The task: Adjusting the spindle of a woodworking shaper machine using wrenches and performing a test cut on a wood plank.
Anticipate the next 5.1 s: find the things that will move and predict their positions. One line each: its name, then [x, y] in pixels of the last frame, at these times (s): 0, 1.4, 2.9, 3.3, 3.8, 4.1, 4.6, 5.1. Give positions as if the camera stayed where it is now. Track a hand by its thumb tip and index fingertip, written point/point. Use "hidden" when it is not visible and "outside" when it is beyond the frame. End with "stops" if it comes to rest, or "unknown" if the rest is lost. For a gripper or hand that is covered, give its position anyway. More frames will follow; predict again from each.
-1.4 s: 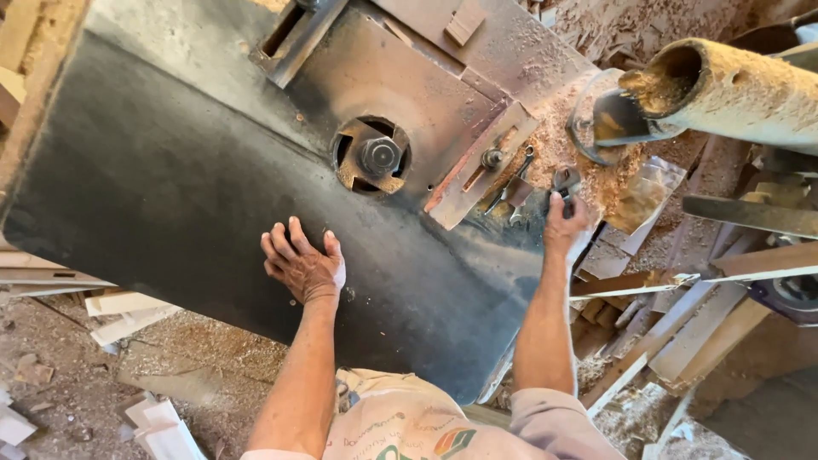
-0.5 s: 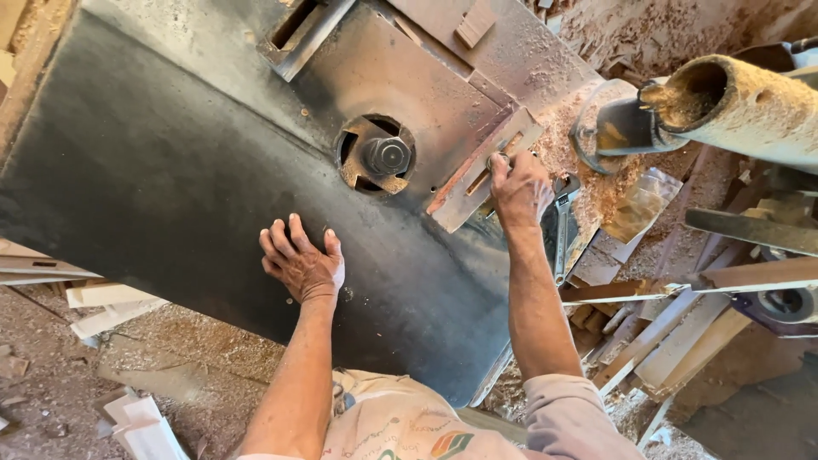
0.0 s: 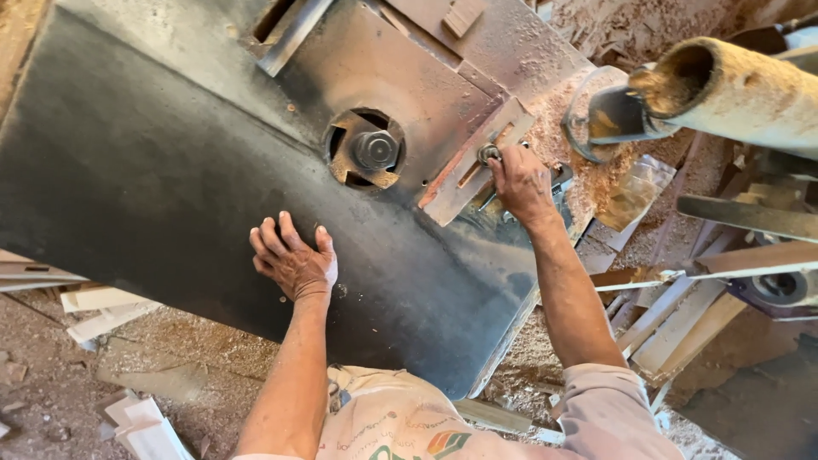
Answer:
adjustable wrench: [562, 204] [473, 228] [441, 205] [487, 214] [536, 193] [556, 172] [532, 92] [453, 116]
right hand: [488, 164]/[501, 162] [483, 196]/[485, 200] [470, 173]/[473, 184] [487, 182]/[491, 188] [558, 223]/[559, 215] [597, 183]/[611, 181] [552, 55]/[582, 39] [431, 113]/[430, 108]

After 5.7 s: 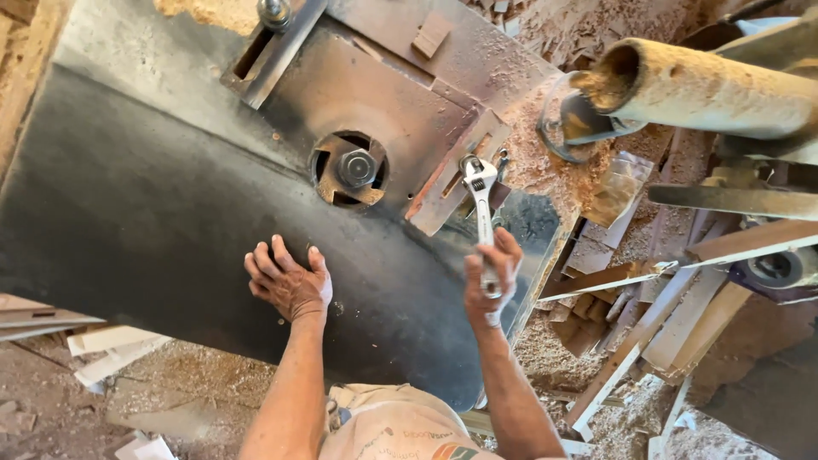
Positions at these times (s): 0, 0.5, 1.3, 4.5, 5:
adjustable wrench: [484, 224] [540, 164] [549, 219] [545, 230] [545, 230]
right hand: [471, 255]/[479, 246] [591, 152]/[575, 165] [569, 256]/[555, 249] [685, 232]/[743, 262] [679, 242]/[742, 263]

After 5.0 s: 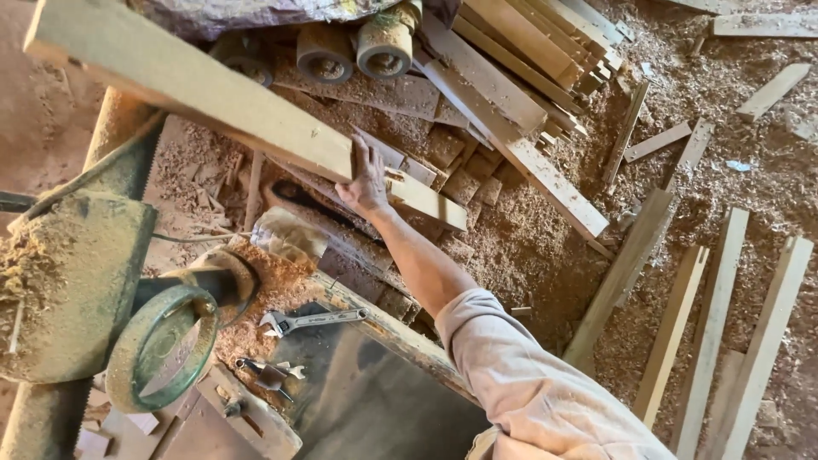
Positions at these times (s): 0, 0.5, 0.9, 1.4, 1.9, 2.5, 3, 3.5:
long wooden plank: [275, 125] [347, 337] outside outside outside outside outside outside
right hand: [339, 184]/[354, 133] [386, 318]/[369, 276] outside/[375, 447] outside [379, 450]/[347, 424] outside outside outside

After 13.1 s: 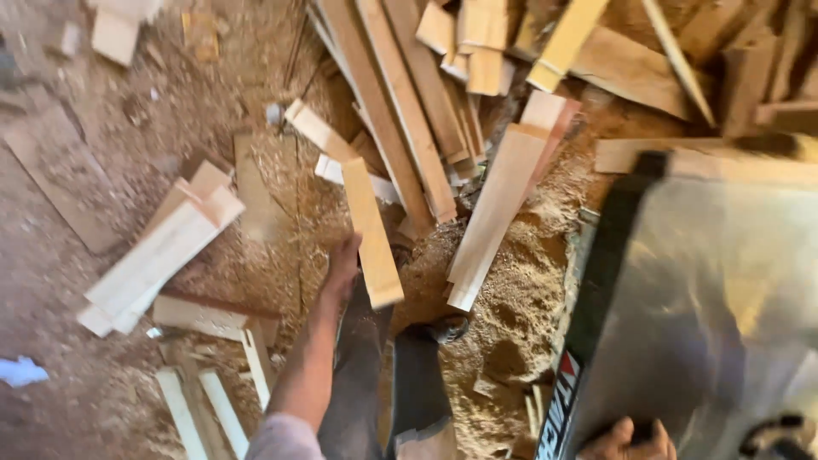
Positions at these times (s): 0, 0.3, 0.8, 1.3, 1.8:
short tenoned wooden board: [372, 233] [443, 286] [651, 357] [767, 377] outside
left hand: [359, 234]/[371, 243] [419, 299]/[439, 305] [636, 390]/[607, 342] [702, 411]/[737, 379] [702, 451]/[780, 455]

